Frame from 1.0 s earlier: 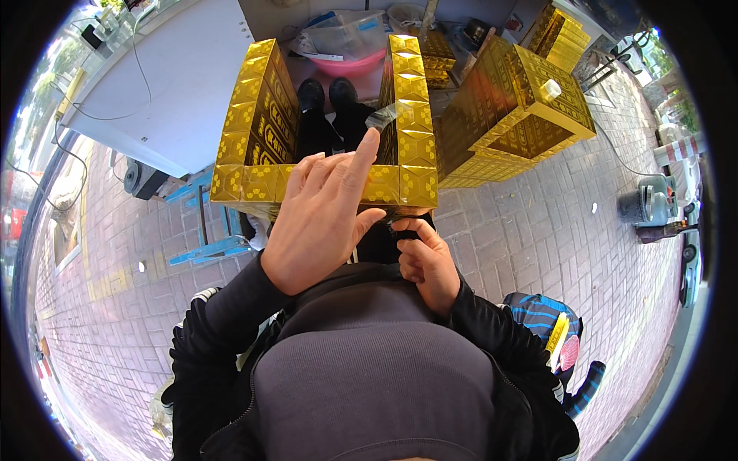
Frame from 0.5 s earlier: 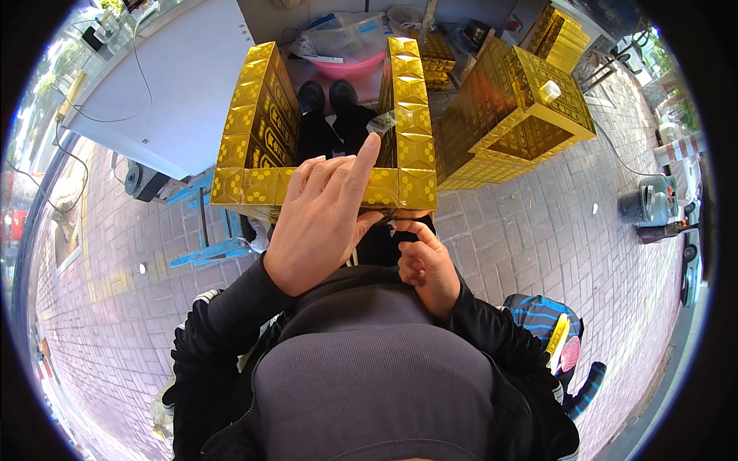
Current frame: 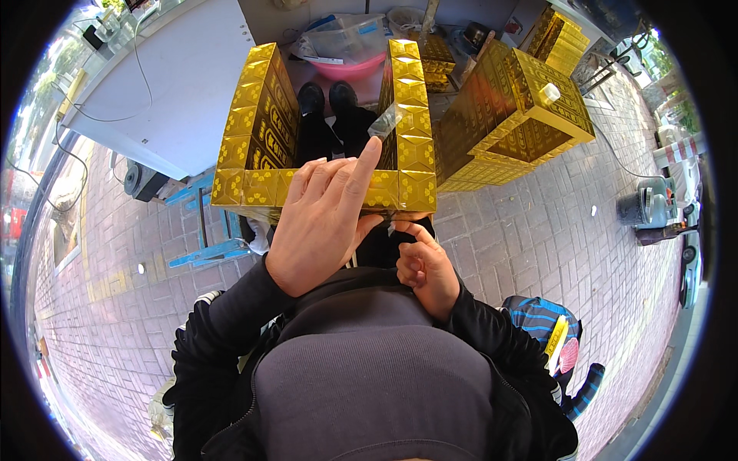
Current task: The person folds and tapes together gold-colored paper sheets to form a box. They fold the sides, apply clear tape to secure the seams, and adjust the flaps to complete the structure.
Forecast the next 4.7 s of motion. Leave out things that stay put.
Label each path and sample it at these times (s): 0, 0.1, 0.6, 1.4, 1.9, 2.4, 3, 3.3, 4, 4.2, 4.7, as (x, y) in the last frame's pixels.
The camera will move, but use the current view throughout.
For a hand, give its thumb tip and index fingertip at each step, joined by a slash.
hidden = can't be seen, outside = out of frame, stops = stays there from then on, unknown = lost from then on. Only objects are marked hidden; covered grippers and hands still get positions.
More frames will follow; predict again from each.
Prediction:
three-sided gold paper box: (323, 177) (323, 177) (324, 179) (315, 182) (302, 181) (302, 181) (328, 203) (326, 179) (343, 155) (340, 163) (346, 156)
strip of clear tape: (386, 120) (391, 124) (389, 130) (406, 142) (391, 164) (404, 66) (411, 1) outside outside outside hidden
left hand: (369, 219)/(370, 139) (369, 222)/(372, 142) (372, 222)/(373, 149) (378, 219)/(381, 156) (335, 210)/(358, 166) (315, 195)/(286, 123) (255, 184)/(223, 160) (288, 246)/(229, 195) (245, 106)/(265, 91) (282, 114)/(292, 91) (291, 170)/(263, 173)
right hand: (404, 248)/(395, 225) (404, 248)/(394, 224) (412, 250)/(395, 224) (392, 254)/(388, 231) (442, 210)/(435, 178) (444, 155)/(447, 141) (387, 77)/(420, 12) (406, 58)/outside (423, 40)/outside (396, 50)/outside (532, 72)/(528, 62)

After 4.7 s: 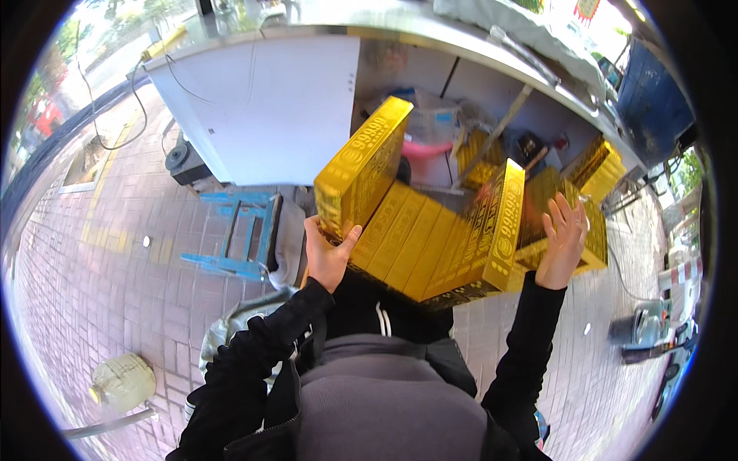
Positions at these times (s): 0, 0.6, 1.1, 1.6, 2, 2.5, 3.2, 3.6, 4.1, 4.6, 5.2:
three-sided gold paper box: (409, 236) (420, 235) (419, 241) (414, 242) (416, 242) (418, 243) (424, 241) (425, 241) (448, 235) stops
small roll of clear tape: (582, 224) (582, 224) (582, 224) (582, 224) (582, 224) (582, 224) (582, 224) (582, 224) (580, 222) (547, 291) (481, 299)
left hand: (358, 231)/(330, 221) (309, 275)/(315, 256) unknown
right hand: (579, 211)/(576, 198) (396, 251)/(394, 250) (385, 188)/(401, 194) (374, 192)/(379, 200) (371, 194)/(373, 196) (367, 198)/(379, 195) (378, 197)/(385, 185) (376, 269)/(369, 246) (582, 229)/(591, 215) (564, 297)/(574, 246) (494, 321)/(507, 299)

